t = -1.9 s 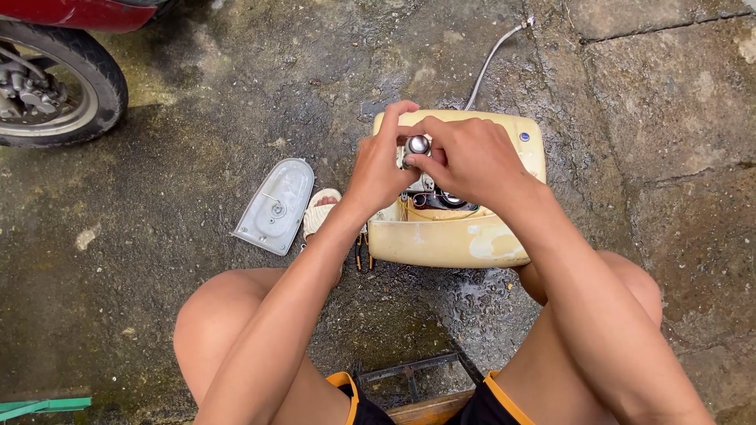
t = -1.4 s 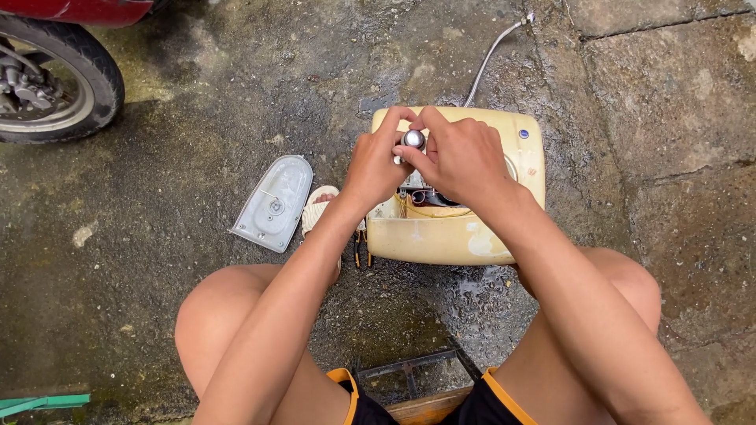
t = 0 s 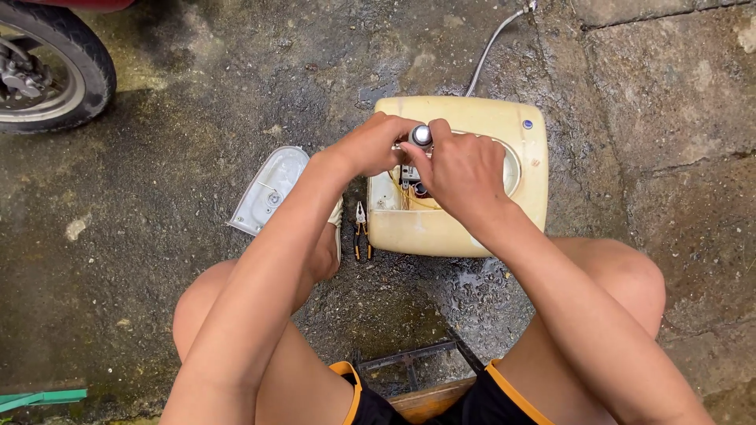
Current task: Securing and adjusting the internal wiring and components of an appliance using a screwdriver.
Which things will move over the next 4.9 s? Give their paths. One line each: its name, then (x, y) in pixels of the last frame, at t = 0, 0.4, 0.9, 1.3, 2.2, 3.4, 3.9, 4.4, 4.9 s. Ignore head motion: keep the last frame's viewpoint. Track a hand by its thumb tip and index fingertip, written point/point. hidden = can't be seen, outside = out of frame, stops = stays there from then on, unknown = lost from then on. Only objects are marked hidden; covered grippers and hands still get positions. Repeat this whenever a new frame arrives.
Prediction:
grey and blue screwdriver: (421, 138) (437, 125) (432, 128) (434, 129) (442, 129) (692, 105) (630, 67) (575, 55) (568, 66)
small metal screw: hidden hidden hidden hidden hidden hidden (467, 80) (433, 70) (437, 89)
left hand: (415, 157)/(424, 150) (391, 173)/(386, 163) (393, 174)/(392, 161) (397, 173)/(395, 166) (397, 174)/(394, 170) (508, 142)/(514, 145) (451, 84)/(451, 70) (425, 76)/(428, 68) (428, 99)/(428, 90)
right hand: (411, 148)/(438, 135) (429, 134)/(443, 120) (428, 138)/(435, 126) (429, 139)/(436, 126) (427, 143)/(425, 132) (664, 102)/(675, 91) (626, 65)/(633, 46) (576, 51)/(580, 36) (564, 57)/(566, 47)

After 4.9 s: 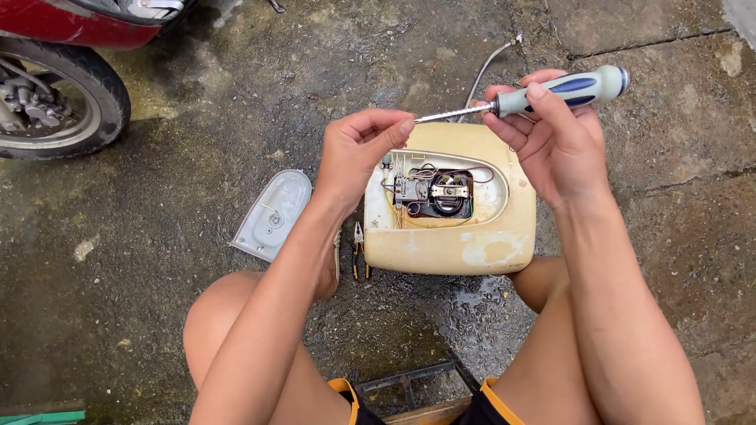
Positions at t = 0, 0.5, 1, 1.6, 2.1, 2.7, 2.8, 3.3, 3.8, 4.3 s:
grey and blue screwdriver: (532, 99) (442, 139) (404, 160) (407, 156) (412, 159) (410, 164) stops
left hand: (409, 129)/(409, 121) (403, 192)/(408, 185) (393, 185)/(392, 192) (392, 173)/(404, 140) (416, 171)/(416, 149) (418, 187)/(410, 136) (417, 184)/(410, 136) (413, 184)/(405, 138) stops
right hand: (527, 92)/(530, 83) (421, 159)/(422, 147) (393, 175)/(399, 169) (396, 175)/(400, 164) (432, 175)/(414, 128) (414, 166)/(422, 153) (405, 169)/(427, 150) (404, 169)/(418, 155) (402, 164)/(420, 151) (403, 169)/(414, 149)

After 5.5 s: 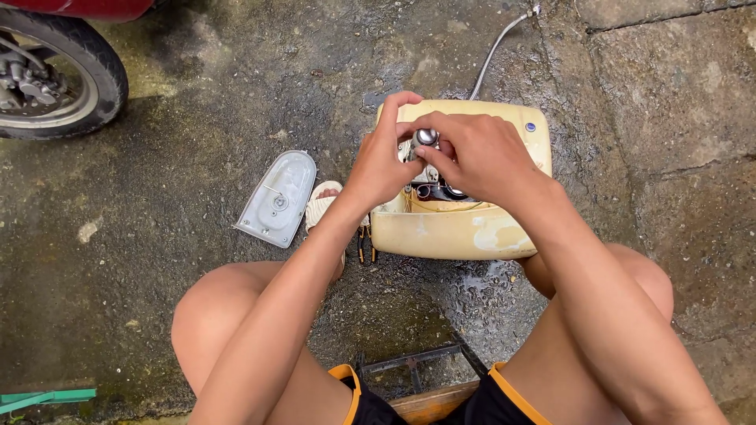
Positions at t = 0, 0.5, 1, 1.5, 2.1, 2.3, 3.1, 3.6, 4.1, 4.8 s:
grey and blue screwdriver: (424, 142) (418, 142) (418, 136) (416, 149) (404, 119) (360, 76) (359, 82) (361, 72) (358, 73) (470, 135)
left hand: (425, 161)/(421, 102) (427, 169)/(420, 110) (421, 154)/(420, 130) (417, 166)/(417, 146) (416, 135)/(408, 132) (391, 87)/(385, 82) (379, 69)/(373, 80) (380, 56)/(377, 71) (378, 58)/(375, 72) (453, 141)/(453, 119)
right hand: (420, 153)/(426, 125) (413, 150)/(420, 129) (409, 145)/(428, 128) (407, 163)/(422, 141) (434, 136)/(439, 99) (477, 116)/(485, 92) (488, 194)/(491, 194) (485, 198)/(485, 199) (481, 193)/(482, 193) (469, 176)/(469, 106)

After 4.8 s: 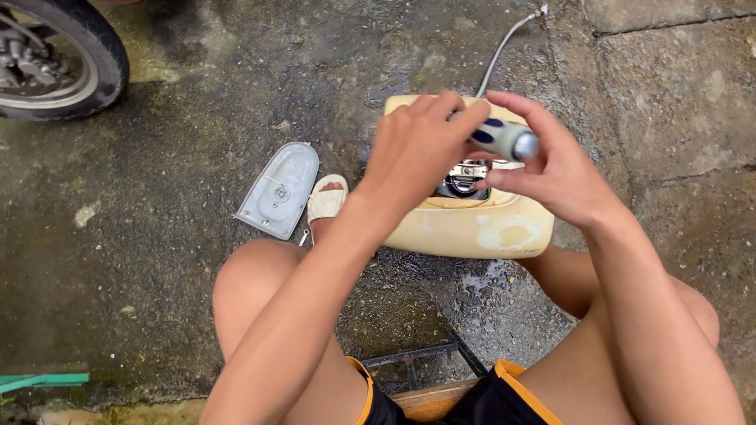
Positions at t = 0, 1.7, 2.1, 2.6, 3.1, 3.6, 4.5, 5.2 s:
grey and blue screwdriver: (487, 132) hidden hidden hidden (561, 75) (696, 84) (585, 138) (552, 160)
small metal screw with washer: hidden hidden hidden hidden (261, 131) (516, 95) (562, 71) (542, 75)
left hand: (469, 138)/(471, 116) (259, 224)/(266, 226) (259, 225)/(264, 229) (271, 233)/(273, 234) (256, 135)/(250, 138) (508, 103)/(514, 87) (559, 79)/(555, 72) (534, 81)/(533, 73)

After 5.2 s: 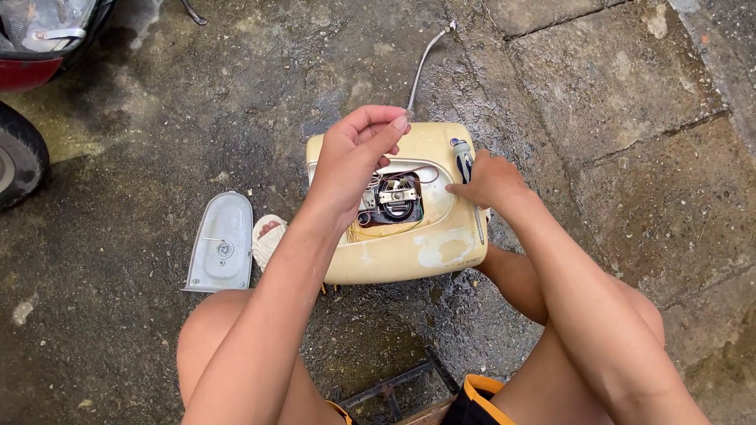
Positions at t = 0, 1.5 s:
grey and blue screwdriver: (465, 174) (479, 182)
small metal screw with washer: (409, 114) (453, 123)
left hand: (402, 123)/(403, 113) (446, 116)/(445, 116)
right hand: (453, 183)/(484, 167) (459, 133)/(457, 110)

